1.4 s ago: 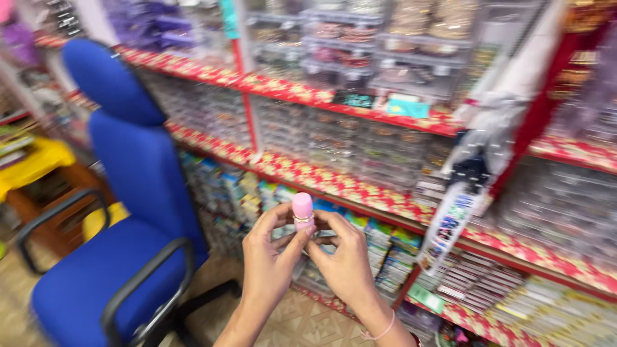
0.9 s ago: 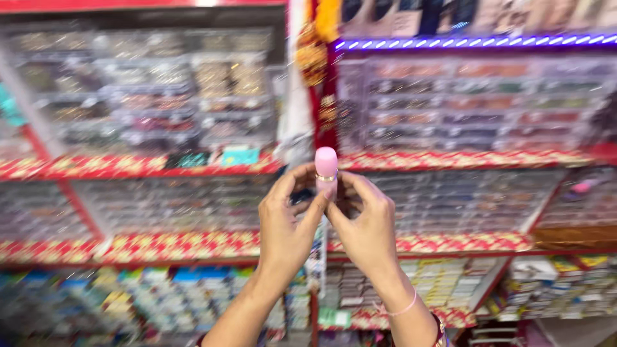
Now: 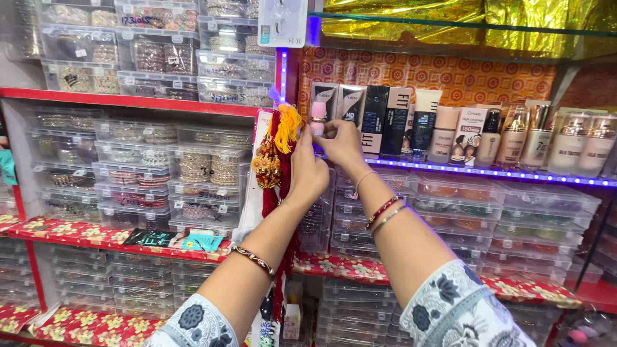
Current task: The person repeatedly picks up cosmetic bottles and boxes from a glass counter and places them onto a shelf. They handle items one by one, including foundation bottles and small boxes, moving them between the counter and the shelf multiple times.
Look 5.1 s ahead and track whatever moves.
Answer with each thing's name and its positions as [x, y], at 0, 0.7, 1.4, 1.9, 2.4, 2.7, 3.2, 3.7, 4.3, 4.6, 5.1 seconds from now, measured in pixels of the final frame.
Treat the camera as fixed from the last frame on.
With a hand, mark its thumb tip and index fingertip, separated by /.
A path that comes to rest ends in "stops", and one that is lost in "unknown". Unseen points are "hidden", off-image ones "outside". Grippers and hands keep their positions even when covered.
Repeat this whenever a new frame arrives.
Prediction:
small pink bottle with gold band: [318, 120] [290, 116] [284, 118] [277, 121] [288, 140] [288, 140] hidden hidden hidden hidden hidden
left hand: [312, 157]/[306, 123] [311, 162]/[291, 126] [293, 165]/[276, 126] [287, 170]/[271, 130] [285, 204]/[280, 151] [212, 241]/[211, 185] outside unknown
right hand: [314, 136]/[323, 130] [295, 132]/[302, 129] [282, 134]/[288, 131] [276, 136]/[288, 131] [282, 156]/[288, 152] [214, 201]/[219, 188] outside unknown

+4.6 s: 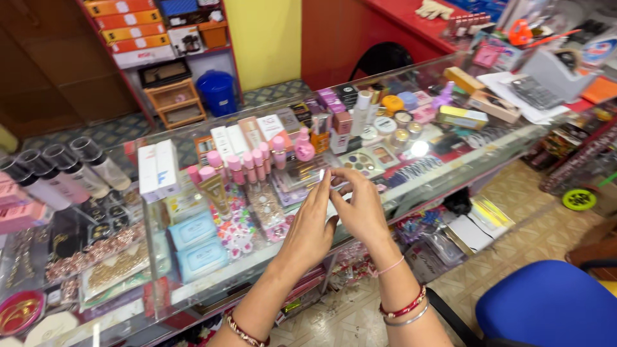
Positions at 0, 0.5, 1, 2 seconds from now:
small pink-capped cosmetic bottle: [280, 152] [280, 152] [285, 154] [308, 160]
left hand: [330, 221]/[325, 169] [287, 194]/[270, 148] [281, 194]/[267, 149] [313, 172]/[300, 153]
right hand: [331, 191]/[332, 171] [289, 168]/[292, 131] [284, 162]/[285, 142] [309, 163]/[313, 149]

